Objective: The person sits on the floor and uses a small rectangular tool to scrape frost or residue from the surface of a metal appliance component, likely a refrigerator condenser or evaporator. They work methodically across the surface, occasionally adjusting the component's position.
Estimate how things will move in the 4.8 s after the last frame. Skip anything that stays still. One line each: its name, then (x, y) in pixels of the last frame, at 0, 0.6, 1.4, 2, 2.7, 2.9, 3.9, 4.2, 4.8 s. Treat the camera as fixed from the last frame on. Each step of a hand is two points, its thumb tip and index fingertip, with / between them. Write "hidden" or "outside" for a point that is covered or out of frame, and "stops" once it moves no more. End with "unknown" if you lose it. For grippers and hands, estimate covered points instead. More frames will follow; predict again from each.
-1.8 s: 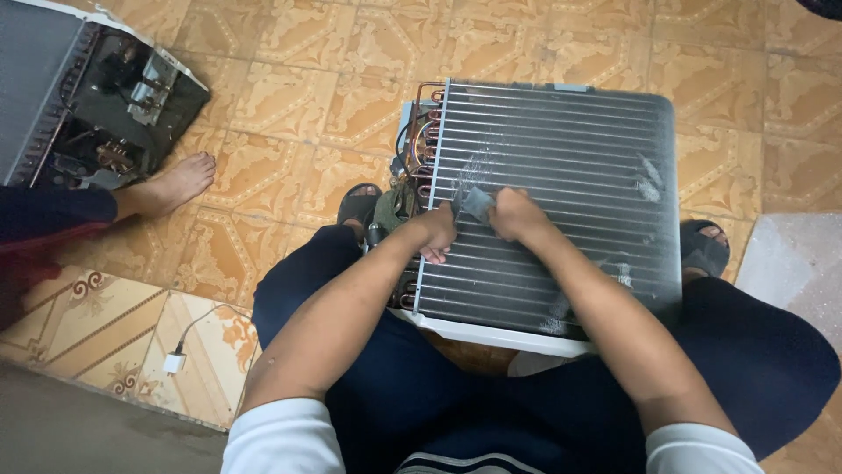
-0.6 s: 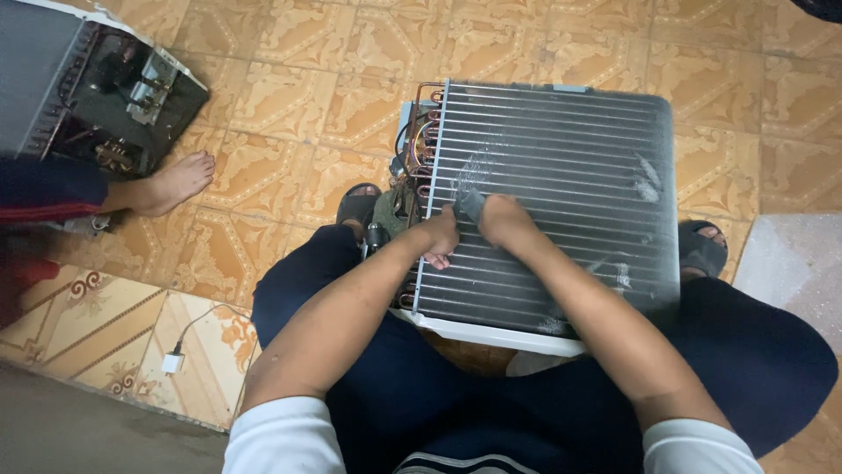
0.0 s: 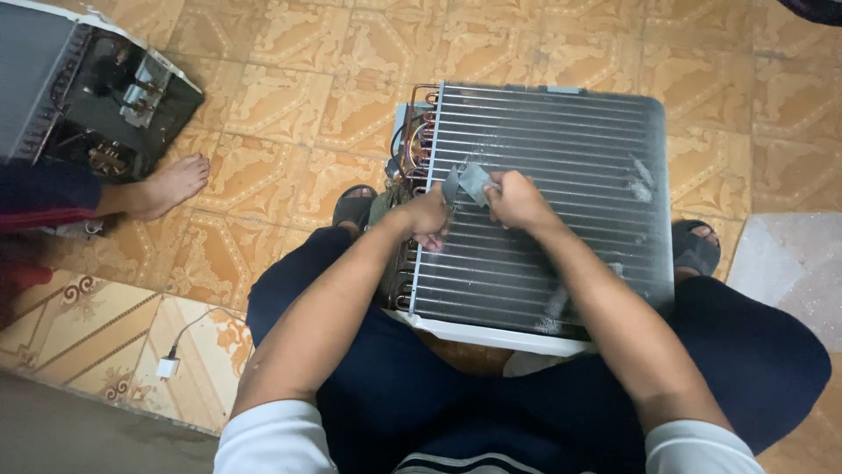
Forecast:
flat metal scraper: (479, 184) (474, 204) (470, 207) (468, 209) (470, 204) (469, 206) (476, 203) (475, 202) (473, 209)
metal scraper with pale band: (449, 188) (449, 206) stops
left hand: (444, 211)/(440, 198) (444, 229)/(440, 228) (442, 235)/(436, 218) (443, 240)/(438, 220) (453, 234)/(445, 218) (454, 232)/(448, 218) (446, 231)/(440, 215) stops
right hand: (488, 191)/(488, 189) (489, 210)/(488, 208) (486, 220)/(487, 222) (485, 223)/(486, 224) (483, 218)/(480, 222) (481, 216)/(478, 219) (495, 210)/(495, 207) (491, 210)/(492, 203) (491, 220)/(490, 218)

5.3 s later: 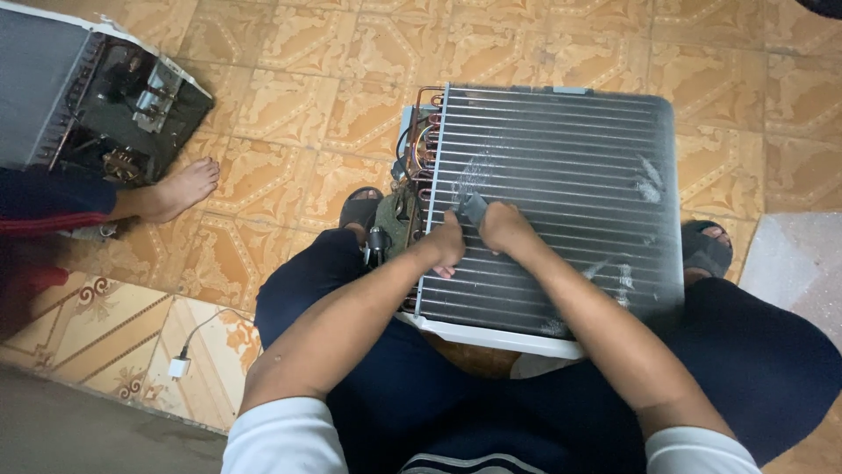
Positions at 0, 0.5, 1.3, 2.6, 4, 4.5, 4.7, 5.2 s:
flat metal scraper: (476, 211) (475, 215) (473, 215) (472, 211) (499, 218) stops
metal scraper with pale band: (459, 215) (457, 214) (456, 214) (457, 212) (482, 221) (460, 219) stops
left hand: (454, 244)/(448, 222) (451, 241)/(446, 226) (451, 240)/(443, 222) (454, 238)/(448, 223) (477, 248)/(474, 223) (458, 250)/(450, 229) (454, 241)/(445, 222) (455, 238)/(447, 224)
right hand: (490, 228)/(493, 231) (484, 232)/(480, 248) (481, 232)/(481, 247) (478, 234)/(480, 245) (503, 233)/(513, 259) (510, 233)/(520, 237) (514, 227)/(524, 229) (507, 227)/(516, 218)

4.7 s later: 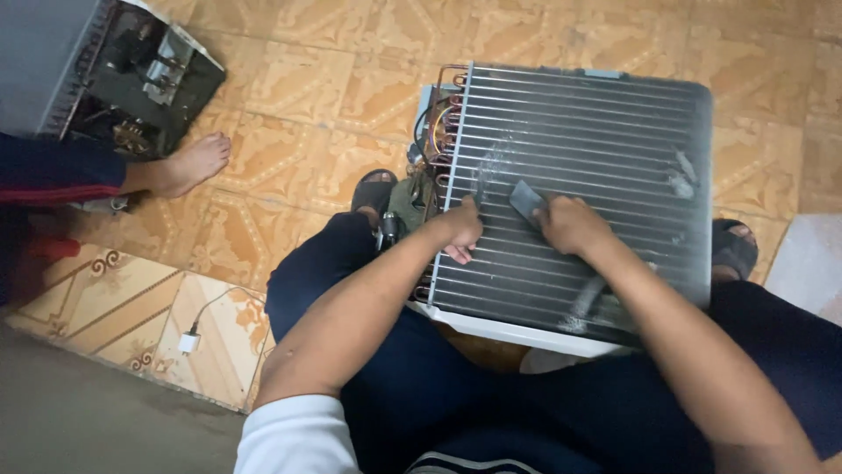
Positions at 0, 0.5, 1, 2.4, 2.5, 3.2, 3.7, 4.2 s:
flat metal scraper: (529, 203) (524, 198) (505, 205) (547, 176) (546, 176) (557, 165) (546, 170) (537, 171)
metal scraper with pale band: (478, 200) (479, 199) (478, 199) (494, 183) (495, 182) (480, 158) (473, 176) (475, 180)
left hand: (475, 225)/(466, 205) (476, 222)/(468, 208) (475, 222)/(466, 206) (493, 211)/(487, 225) (495, 210)/(486, 225) (480, 192)/(462, 172) (459, 194)/(457, 198) (458, 201)/(454, 202)
right hand: (539, 212)/(549, 214) (532, 212)/(541, 202) (516, 216)/(520, 208) (550, 191)/(555, 179) (550, 191)/(555, 178) (557, 181)/(567, 169) (550, 184)/(559, 170) (542, 194)/(547, 181)

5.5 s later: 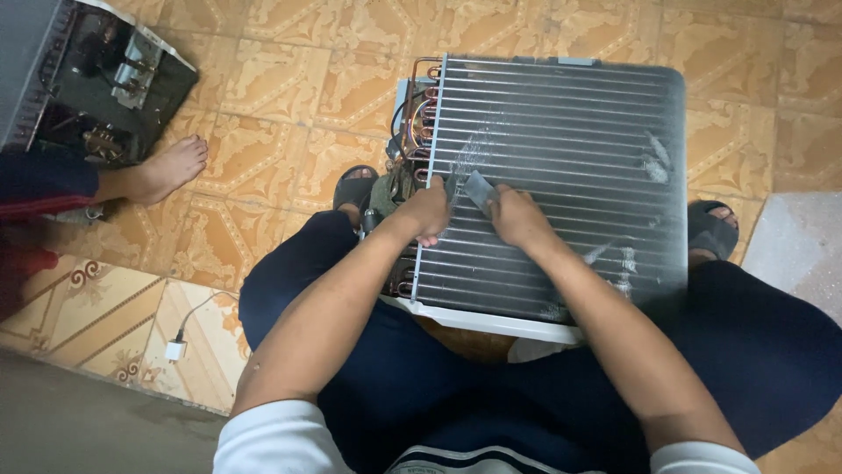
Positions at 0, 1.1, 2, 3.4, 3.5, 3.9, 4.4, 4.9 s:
flat metal scraper: (480, 194) (480, 194) (478, 198) (474, 199) (474, 198) (472, 197) (484, 167) (479, 190)
metal scraper with pale band: (450, 187) (454, 189) (457, 190) (459, 190) (459, 191) (457, 191) (454, 165) (456, 185)
left hand: (442, 206)/(440, 200) (443, 215)/(442, 206) (444, 216)/(445, 203) (448, 217)/(447, 205) (448, 217)/(448, 207) (450, 215)/(448, 207) (449, 192)/(447, 179) (439, 211)/(442, 193)
right hand: (496, 204)/(501, 194) (491, 209)/(495, 193) (485, 213)/(490, 199) (481, 220)/(487, 210) (478, 220)/(485, 208) (479, 220)/(486, 201) (494, 189)/(492, 171) (485, 211)/(486, 196)

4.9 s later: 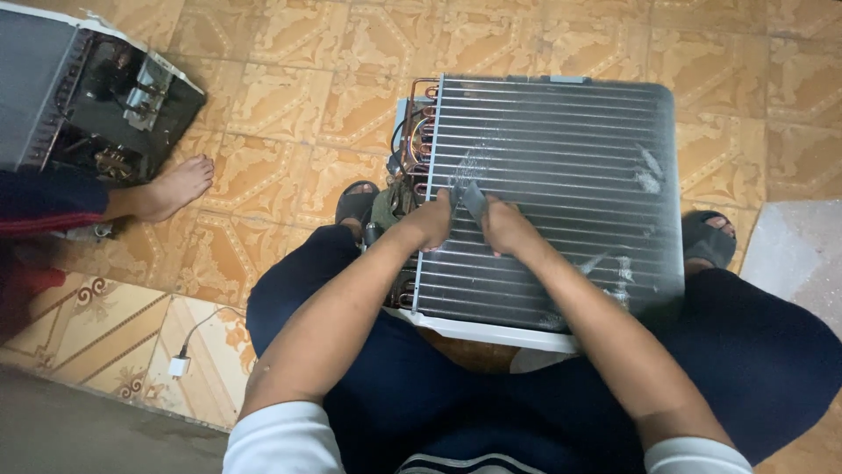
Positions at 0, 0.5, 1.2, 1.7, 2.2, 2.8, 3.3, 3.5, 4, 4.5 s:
flat metal scraper: (476, 203) (474, 205) (473, 208) (486, 188) (474, 209) stops
right hand: (482, 223)/(483, 209) (485, 227)/(489, 208) (484, 222)/(484, 204) (497, 203)/(496, 189) (487, 225)/(488, 210) stops

